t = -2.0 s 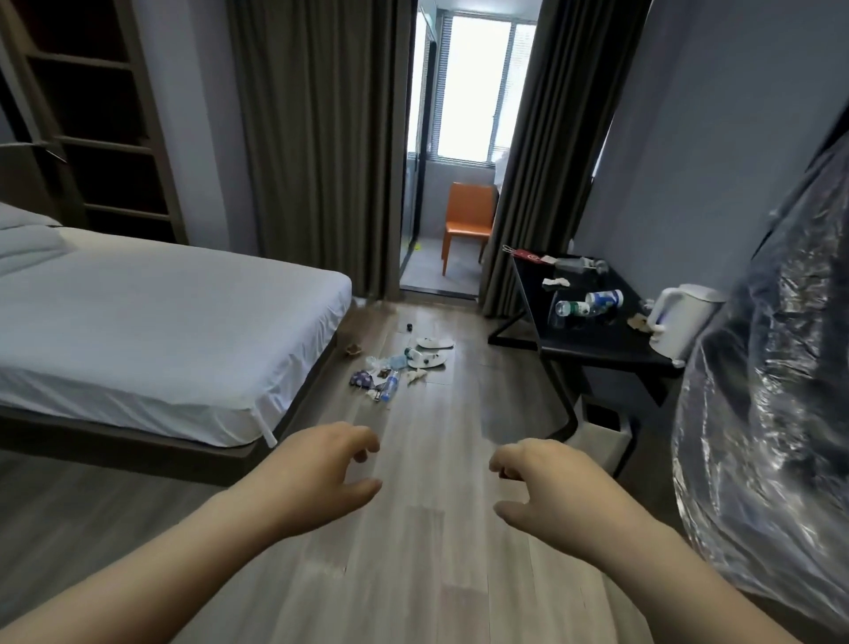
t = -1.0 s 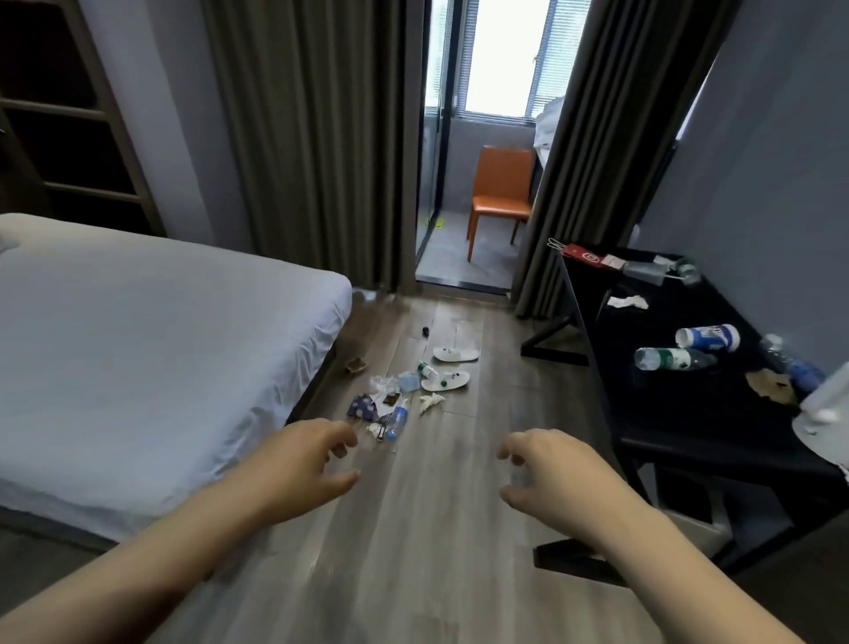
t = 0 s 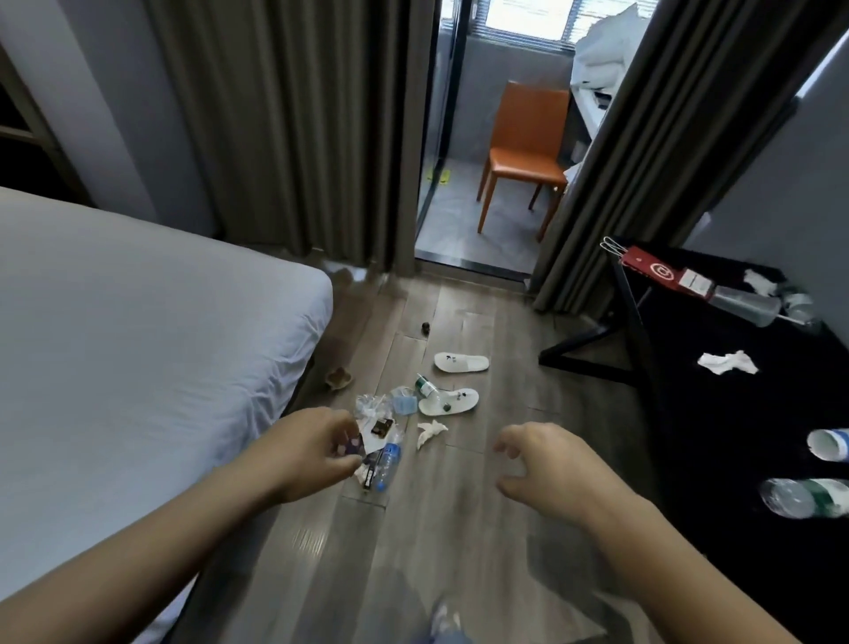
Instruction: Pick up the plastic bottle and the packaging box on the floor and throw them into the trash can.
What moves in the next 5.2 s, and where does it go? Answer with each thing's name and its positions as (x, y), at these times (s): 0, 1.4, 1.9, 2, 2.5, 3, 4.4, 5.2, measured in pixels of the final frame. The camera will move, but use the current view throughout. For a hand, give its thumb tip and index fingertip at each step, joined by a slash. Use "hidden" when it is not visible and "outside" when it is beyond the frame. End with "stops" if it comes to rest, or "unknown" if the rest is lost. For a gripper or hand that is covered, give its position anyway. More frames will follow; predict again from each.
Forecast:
left hand: (366, 454)/(361, 439) (380, 382)/(375, 382) (367, 430)/(361, 429) (366, 429)/(361, 428) (372, 430)/(365, 421) (387, 426)/(377, 399) (389, 420)/(377, 408) (398, 415)/(374, 404)
right hand: (496, 474)/(488, 440) (428, 369)/(424, 364) (397, 416)/(393, 410) (393, 419)/(388, 413) (401, 425)/(396, 418) (404, 423)/(400, 416) (409, 424)/(405, 416) (412, 426)/(407, 419)

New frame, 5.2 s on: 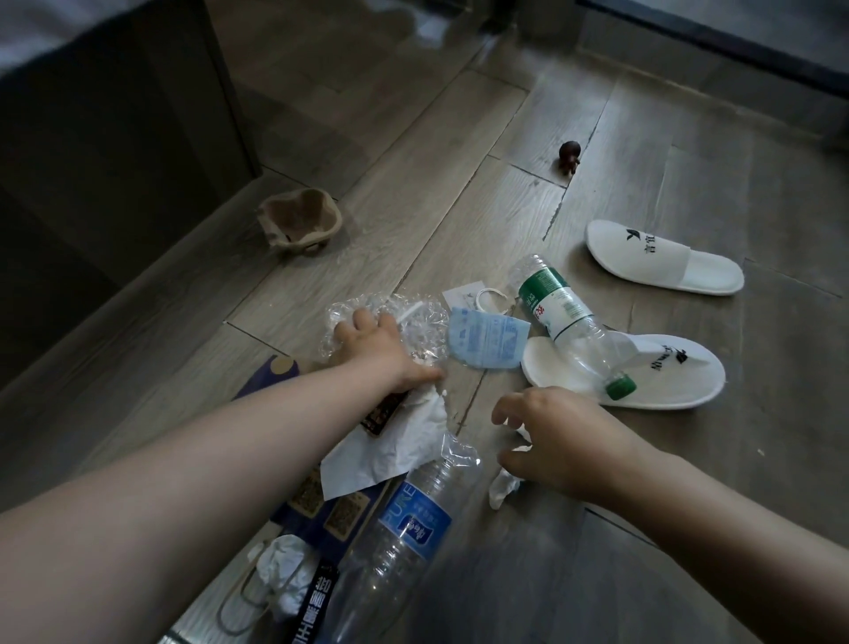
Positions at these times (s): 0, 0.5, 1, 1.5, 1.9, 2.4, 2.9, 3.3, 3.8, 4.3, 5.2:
bundle of brown packet, clear plastic wrap, straw and white paper: (391, 388) (386, 377) (361, 344) (274, 400) (245, 454) (236, 481) (247, 478) (258, 455) (265, 443) (272, 397) (310, 384)
clear plastic bottle with blue label and cap: (402, 542) (402, 542) (402, 542) (402, 542) (402, 542) (394, 565) (411, 552) (427, 529) (463, 426) (451, 419) (609, 297)
left hand: (448, 373)/(385, 319) (421, 348)/(391, 327) (383, 303)/(372, 289) (305, 353)/(292, 340) (278, 412)/(269, 403) (267, 438)/(259, 425) (311, 439)/(296, 420) (311, 393)/(294, 402) (332, 392)/(285, 414) (300, 281)/(295, 334) (333, 250)/(282, 316)
right hand: (495, 444)/(481, 404) (495, 446)/(481, 405) (498, 450)/(484, 407) (470, 452)/(463, 402) (437, 523)/(413, 447) (432, 553)/(407, 474) (450, 593)/(446, 519) (458, 573)/(457, 500) (466, 474)/(495, 462) (457, 462)/(479, 448) (597, 367)/(608, 370)

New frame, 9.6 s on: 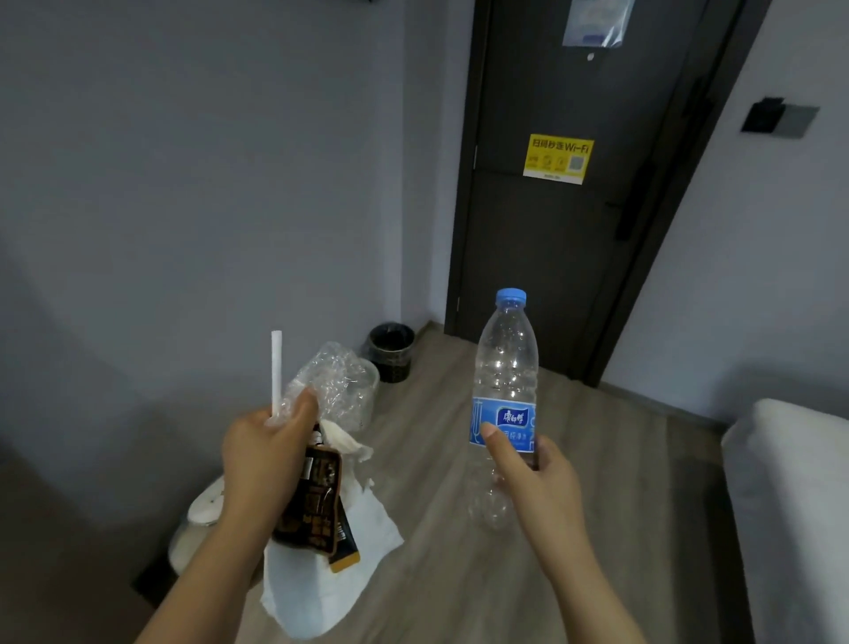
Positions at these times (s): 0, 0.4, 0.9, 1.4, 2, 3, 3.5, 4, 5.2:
bundle of brown packet, clear plastic wrap, straw and white paper: (322, 478) (346, 349) (389, 289) (368, 285) (318, 284) (324, 346) (346, 328) (387, 325) (392, 337)
clear plastic bottle with blue label and cap: (504, 408) (463, 302) (466, 251) (434, 253) (374, 272) (342, 328) hidden hidden hidden
left hand: (309, 387)/(291, 439) (337, 286)/(331, 311) (383, 241)/(383, 257) (358, 243)/(361, 256) (306, 245)/(310, 256) (309, 309)/(314, 316) (338, 293)/(340, 302) (383, 296)/(383, 301) (393, 321)/(384, 320)
right hand: (486, 428)/(493, 434) (453, 306)/(459, 314) (464, 249)/(466, 258) (434, 251)/(439, 257) (372, 263)/(380, 272) (357, 332)/(360, 335) (388, 307)/(385, 305) (422, 294)/(421, 293) (423, 319)/(424, 319)

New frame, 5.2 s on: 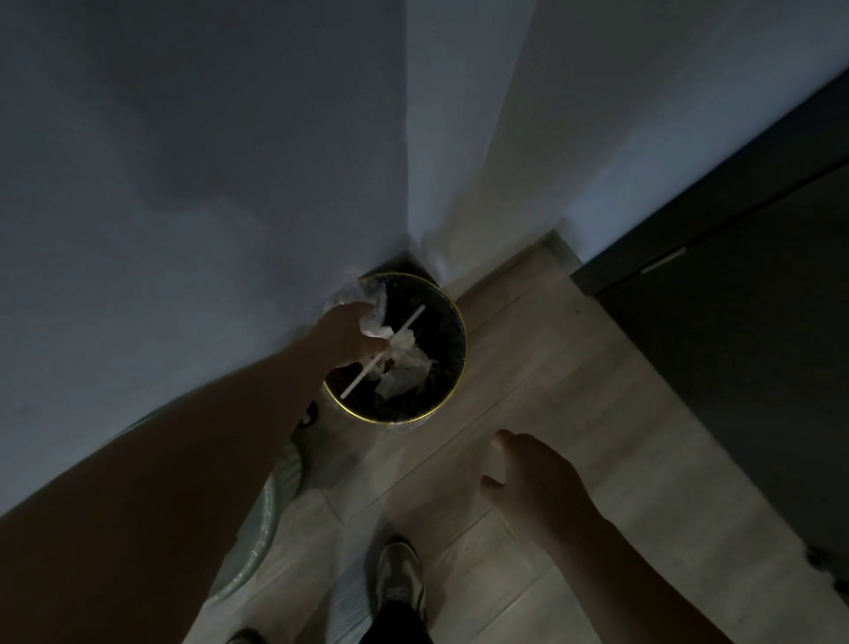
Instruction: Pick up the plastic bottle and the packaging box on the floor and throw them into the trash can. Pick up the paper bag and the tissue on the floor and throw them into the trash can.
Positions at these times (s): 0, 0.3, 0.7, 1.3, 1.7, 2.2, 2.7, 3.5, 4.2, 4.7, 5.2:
left hand: (387, 345)/(370, 307) (376, 360)/(369, 340) (367, 402)/(368, 368) unknown
right hand: (478, 465)/(488, 431) (469, 471)/(480, 429) (476, 491)/(488, 446) unknown

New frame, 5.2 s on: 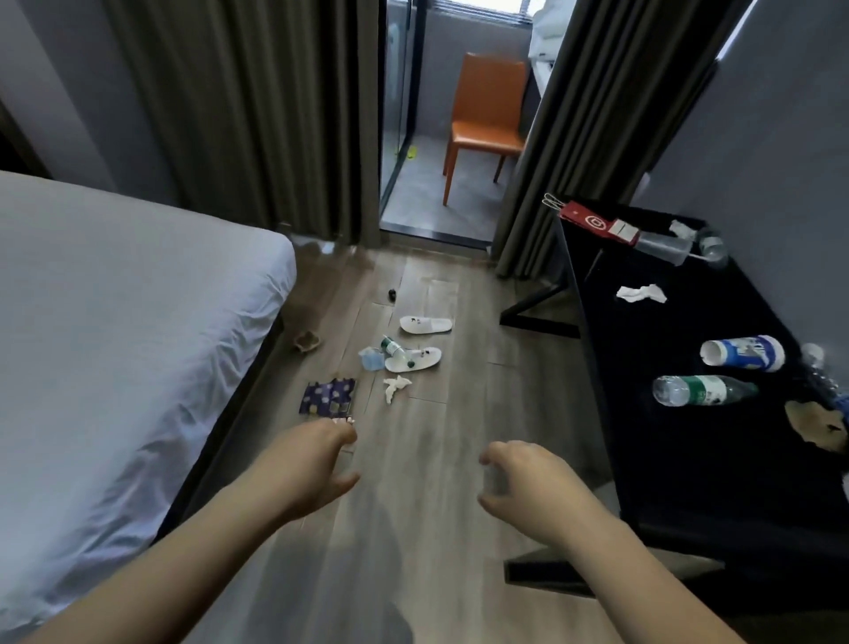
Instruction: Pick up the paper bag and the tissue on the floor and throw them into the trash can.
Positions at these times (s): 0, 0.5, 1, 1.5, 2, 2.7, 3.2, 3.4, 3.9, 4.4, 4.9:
navy paper bag with gold dots: (328, 397) (328, 397) (328, 397) (328, 397) (328, 397) (328, 397) (332, 399) (332, 400) (329, 399) (310, 392) (318, 397)
left hand: (370, 466)/(363, 440) (360, 335)/(356, 320) (346, 290)/(339, 287) (323, 281)/(319, 282) (340, 337)/(330, 336) (346, 391)/(330, 380) (352, 394)/(328, 378) (354, 399)/(329, 380) (346, 399)/(327, 378) (319, 396)/(310, 373) (327, 399)/(317, 375)
right hand: (477, 487)/(475, 449) (445, 354)/(444, 340) (423, 299)/(423, 293) (381, 293)/(383, 290) (378, 327)/(380, 323) (364, 388)/(359, 383) (369, 391)/(365, 386) (371, 395)/(368, 390) (374, 397)/(370, 393) (367, 403)/(363, 397) (385, 391)/(392, 374)

